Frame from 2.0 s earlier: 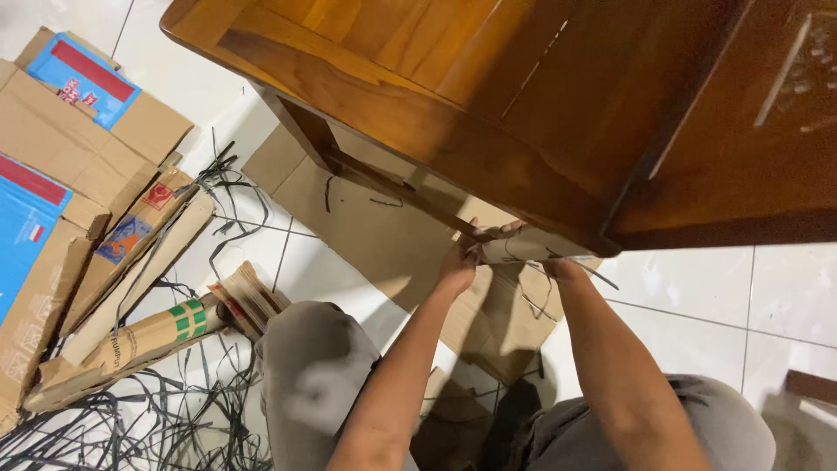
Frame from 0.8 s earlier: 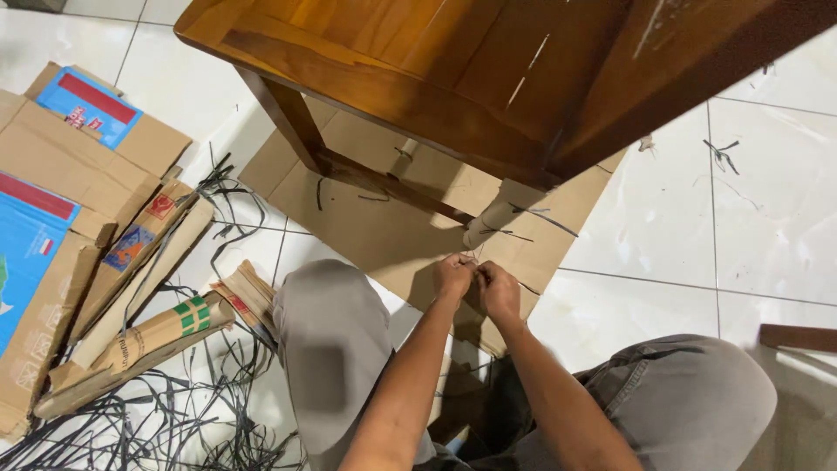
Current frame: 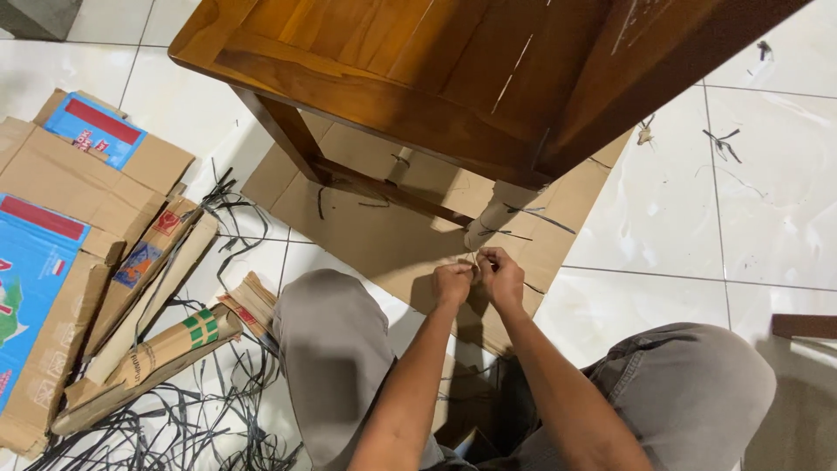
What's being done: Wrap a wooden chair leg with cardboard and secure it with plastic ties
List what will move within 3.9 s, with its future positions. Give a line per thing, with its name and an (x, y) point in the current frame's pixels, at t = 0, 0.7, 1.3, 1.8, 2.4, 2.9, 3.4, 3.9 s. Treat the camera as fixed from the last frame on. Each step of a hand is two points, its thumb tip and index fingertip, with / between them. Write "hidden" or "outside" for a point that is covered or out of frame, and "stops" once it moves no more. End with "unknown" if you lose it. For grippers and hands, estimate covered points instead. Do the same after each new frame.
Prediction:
left hand: (468, 272)/(468, 267) (463, 268)/(469, 261) (461, 249)/(459, 252) (471, 246)/(464, 253) (464, 260)/(466, 262) (453, 250)/(448, 249) (449, 247)/(446, 249) (464, 265)/(467, 266)

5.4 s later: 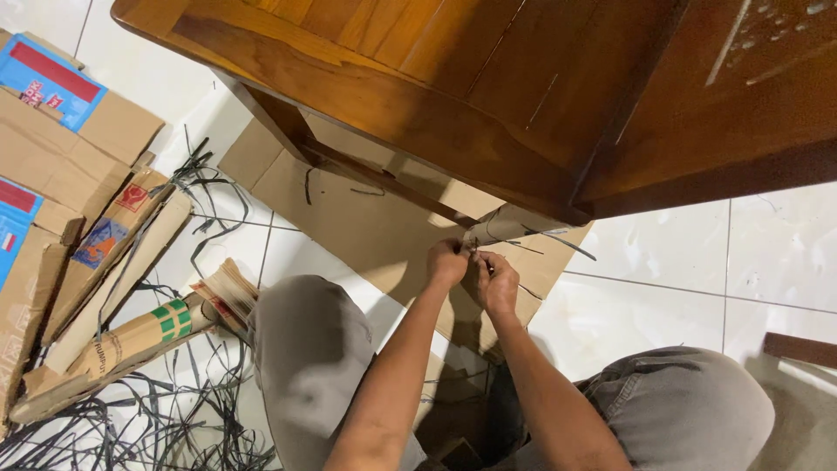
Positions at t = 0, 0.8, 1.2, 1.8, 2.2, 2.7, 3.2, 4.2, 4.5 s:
right hand: (479, 262)/(475, 259) (479, 255)/(480, 253) (480, 260)/(477, 252) (479, 261)/(475, 258) (477, 258)/(474, 256) (484, 259)/(484, 260) (484, 272)/(480, 273) (479, 274)/(480, 278) (469, 285)/(472, 288)

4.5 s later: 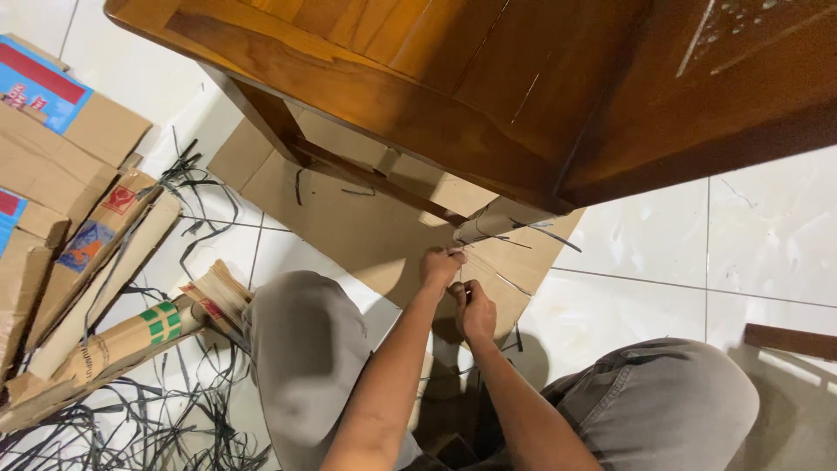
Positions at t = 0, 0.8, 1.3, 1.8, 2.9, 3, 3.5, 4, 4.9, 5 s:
folded plain cardboard strip: hidden hidden (222, 334) (222, 334) (324, 272) (338, 271) (367, 253) (352, 224) (363, 207) (367, 206)
black plastic tie: (460, 264) (457, 287) (457, 287) (457, 287) (457, 287) (457, 287) (457, 287) hidden hidden hidden
left hand: (463, 258)/(460, 260) (414, 272)/(414, 270) (370, 286)/(374, 281) (319, 311)/(320, 304) (347, 284)/(343, 275) (363, 284)/(354, 271) (392, 273)/(385, 266) (384, 233)/(377, 230) (343, 196)/(343, 179) (343, 195)/(340, 183)
right hand: (459, 289)/(462, 292) (435, 315)/(442, 312) (418, 318)/(416, 311) (374, 324)/(373, 317) (377, 287)/(376, 287) (379, 280)/(376, 277) (405, 264)/(416, 246) (400, 236)/(398, 213) (414, 233)/(411, 212) (420, 233)/(412, 211)

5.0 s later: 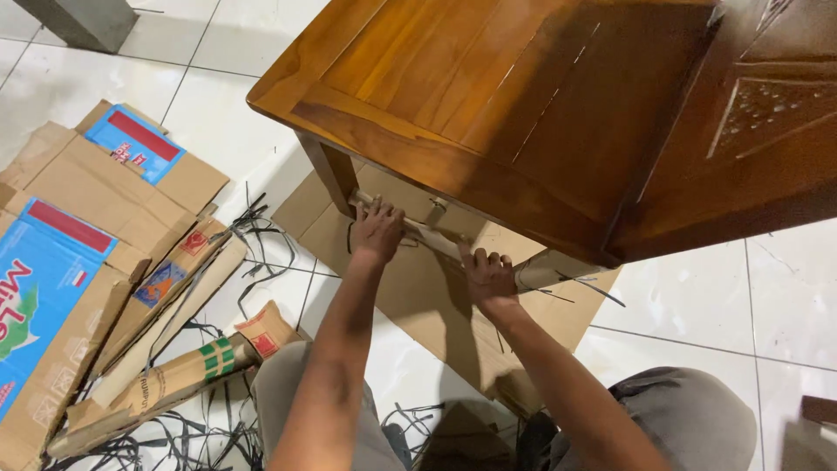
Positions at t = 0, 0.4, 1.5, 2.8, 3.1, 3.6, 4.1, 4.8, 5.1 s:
wooden chair: (497, 105) (497, 105) (490, 131) (431, 122) (377, 125) (343, 133) (359, 138) (355, 158) (355, 158)
folded plain cardboard strip: (429, 237) (436, 252) (456, 267) (453, 253) (430, 253) (422, 250) (416, 251) (429, 253) (426, 250)
rolled cardboard sleeve: (552, 270) (552, 270) (585, 278) (575, 222) (550, 208) (526, 188) stops
left hand: (399, 231)/(397, 220) (412, 249)/(405, 241) (422, 264)/(412, 256) (408, 272)/(405, 260) (384, 281)/(380, 269) (382, 286)/(379, 273) (378, 280)/(378, 265) (387, 283)/(389, 269) (381, 283)/(382, 275)
right hand: (471, 263)/(464, 243) (479, 285)/(469, 256) (592, 270)/(607, 264) (584, 201)/(597, 199) (552, 194)/(563, 189) (529, 172)/(539, 172) (538, 183)/(545, 181) (414, 304)/(409, 296) (418, 314)/(414, 303)

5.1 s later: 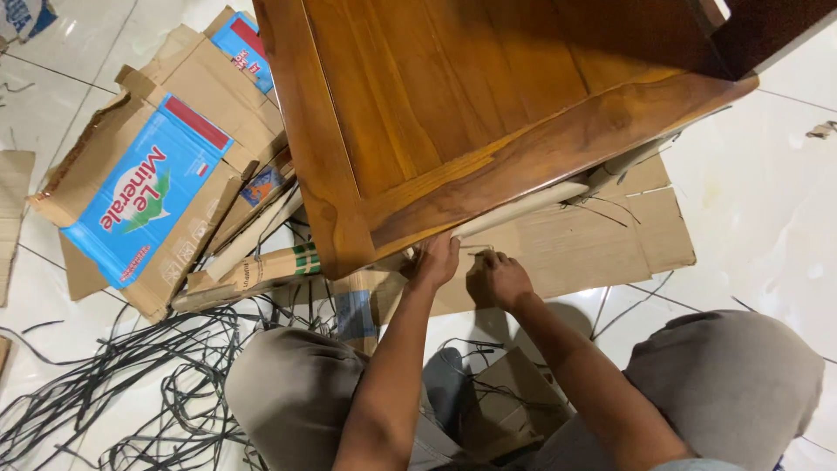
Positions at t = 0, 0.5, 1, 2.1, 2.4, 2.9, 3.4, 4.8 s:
folded plain cardboard strip: (504, 216) (498, 208) (503, 209) (500, 214) (496, 207) (486, 218) stops
black plastic tie: hidden hidden hidden (437, 325) (497, 292) (532, 284) (514, 292) (492, 299)
left hand: (456, 240)/(457, 234) (448, 239)/(454, 221) (449, 242)/(456, 222) (447, 243)/(446, 238) (444, 238)/(447, 231) (519, 282)/(527, 274) (519, 295)/(514, 289) (436, 283)/(426, 278)
right hand: (484, 279)/(481, 269) (522, 296)/(514, 286) (450, 302)/(443, 288) (449, 331)/(444, 316) (497, 302)/(494, 300) (542, 284)/(543, 292) (527, 294)/(517, 299) (507, 298)/(513, 304)

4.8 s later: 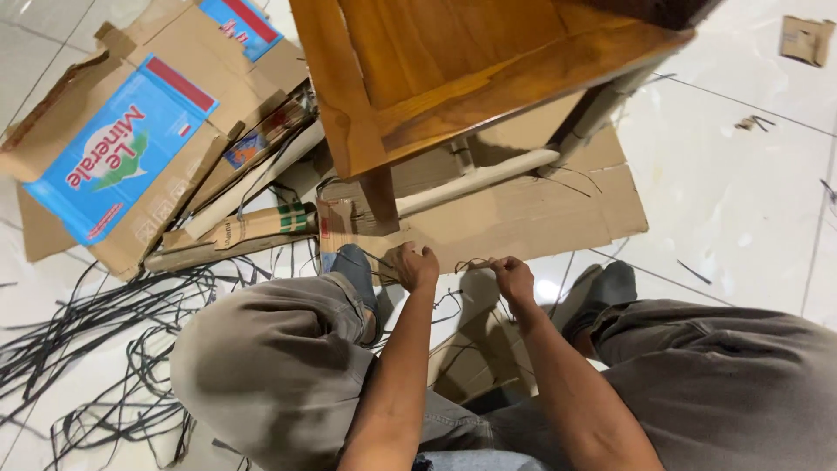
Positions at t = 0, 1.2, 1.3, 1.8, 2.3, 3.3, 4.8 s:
folded plain cardboard strip: (473, 182) (473, 182) (473, 182) (473, 182) (456, 206) hidden (443, 221)
black plastic tie: (476, 263) (491, 242) (492, 240) (529, 197) (521, 196) (532, 195) (522, 199)
long black plastic strip: hidden (434, 238) (458, 250) (475, 311) stops
left hand: (424, 247)/(415, 243) (469, 303)/(472, 307) (477, 329)/(474, 325) (508, 202)/(506, 207) (515, 191)/(522, 179) (520, 184)/(523, 172) (511, 192)/(518, 181)
right hand: (490, 261)/(495, 268) (508, 243)/(509, 252) (510, 242)/(511, 251) (541, 206)/(538, 210) (533, 200)/(526, 198) (537, 180)/(528, 194) (528, 180)/(522, 196)

